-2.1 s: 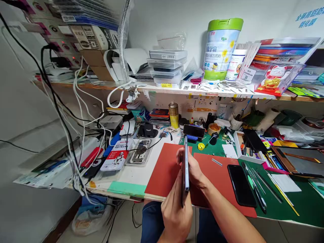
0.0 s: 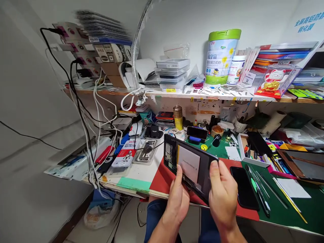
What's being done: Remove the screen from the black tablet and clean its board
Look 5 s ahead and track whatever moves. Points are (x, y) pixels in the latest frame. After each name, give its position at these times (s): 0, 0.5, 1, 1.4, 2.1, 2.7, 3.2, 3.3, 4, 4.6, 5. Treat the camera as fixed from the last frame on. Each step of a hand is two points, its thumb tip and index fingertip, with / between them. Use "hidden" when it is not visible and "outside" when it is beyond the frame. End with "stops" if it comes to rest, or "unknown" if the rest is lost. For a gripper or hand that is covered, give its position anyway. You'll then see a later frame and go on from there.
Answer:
black tablet with exposed battery and board: (190, 167) (187, 162) (184, 164) (175, 175) (174, 176) (174, 175) (174, 175) (174, 174) (174, 174) (174, 174) (177, 177)
left hand: (183, 167)/(193, 170) (156, 142)/(161, 141) (202, 185)/(188, 166) (163, 184)/(170, 176) (170, 178)/(165, 173) (170, 175)/(164, 175) (170, 176)/(165, 175) (171, 177)/(165, 172) (171, 176)/(164, 174) (171, 176)/(164, 172) (163, 179)/(147, 168)
right hand: (210, 165)/(201, 164) (211, 159)/(206, 165) (192, 187)/(189, 170) (191, 173)/(198, 153) (184, 175)/(189, 172) (184, 171)/(188, 172) (183, 173)/(188, 170) (183, 173)/(185, 171) (182, 172)/(185, 173) (184, 175)/(187, 165) (200, 173)/(204, 168)

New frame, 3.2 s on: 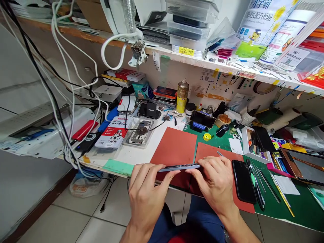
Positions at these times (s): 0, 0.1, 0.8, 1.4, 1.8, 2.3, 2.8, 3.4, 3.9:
black tablet with exposed battery and board: (178, 168) (178, 168) (178, 168) (178, 168) (179, 168) (195, 173) (196, 174) (197, 177) (200, 180)
left hand: (173, 169)/(167, 168) (174, 171)/(168, 165) (173, 168)/(166, 167) (173, 169)/(165, 164) (162, 169)/(142, 156) (205, 213)/(196, 200) (210, 217)/(207, 203) (203, 205)/(206, 183) (206, 206)/(203, 174)
right hand: (190, 167)/(195, 165) (190, 168)/(193, 165) (189, 166)/(193, 168) (191, 170)/(196, 159) (205, 167)/(208, 160) (189, 142)/(185, 139) (187, 143)/(182, 140) (202, 140)/(191, 138) (206, 135)/(195, 135)

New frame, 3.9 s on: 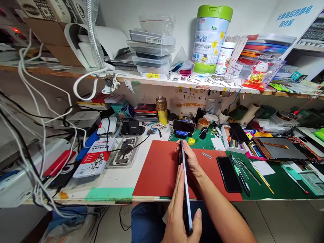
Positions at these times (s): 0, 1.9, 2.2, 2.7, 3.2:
black tablet with exposed battery and board: (185, 182) (190, 171) (190, 171) (182, 181) (182, 183)
left hand: (192, 205)/(184, 176) (215, 185)/(177, 152) (212, 185)/(180, 152) (195, 223)/(201, 187) unknown

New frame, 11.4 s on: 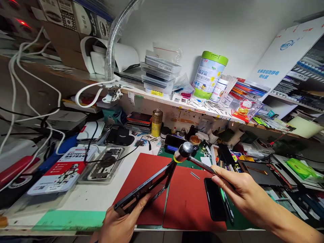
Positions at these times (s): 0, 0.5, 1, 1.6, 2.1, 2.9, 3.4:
black tablet with exposed battery and board: (148, 188) (149, 188) (149, 187) (151, 186) (137, 213) outside outside
small mallet with yellow tip: (188, 156) (188, 156) (188, 157) (199, 153) (181, 178) (179, 182) (179, 182)
left hand: (145, 200)/(148, 195) (144, 200)/(147, 197) (146, 200)/(147, 195) (150, 200)/(148, 194) (134, 212)/(134, 197) outside/(128, 231) outside/(129, 234)
right hand: (217, 179)/(205, 172) (216, 178)/(204, 170) (219, 178)/(207, 169) (222, 181)/(212, 169) (187, 203)/(188, 214) (171, 200)/(167, 186) (174, 198)/(167, 194)

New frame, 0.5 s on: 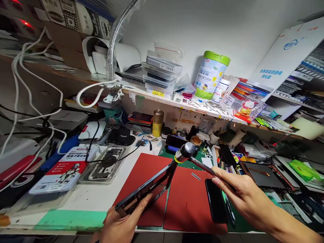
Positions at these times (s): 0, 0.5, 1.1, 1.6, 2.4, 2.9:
black tablet with exposed battery and board: (149, 188) (149, 188) (152, 187) (138, 215) outside outside
small mallet with yellow tip: (189, 157) (189, 158) (200, 154) (182, 179) (180, 183) (180, 183)
left hand: (145, 201)/(148, 197) (147, 201)/(147, 196) (150, 201)/(149, 195) (135, 214)/(135, 198) outside/(129, 232) outside/(129, 235)
right hand: (218, 180)/(206, 172) (221, 180)/(208, 171) (224, 183)/(213, 170) (188, 205)/(189, 215) (172, 202)/(168, 187) (175, 200)/(168, 196)

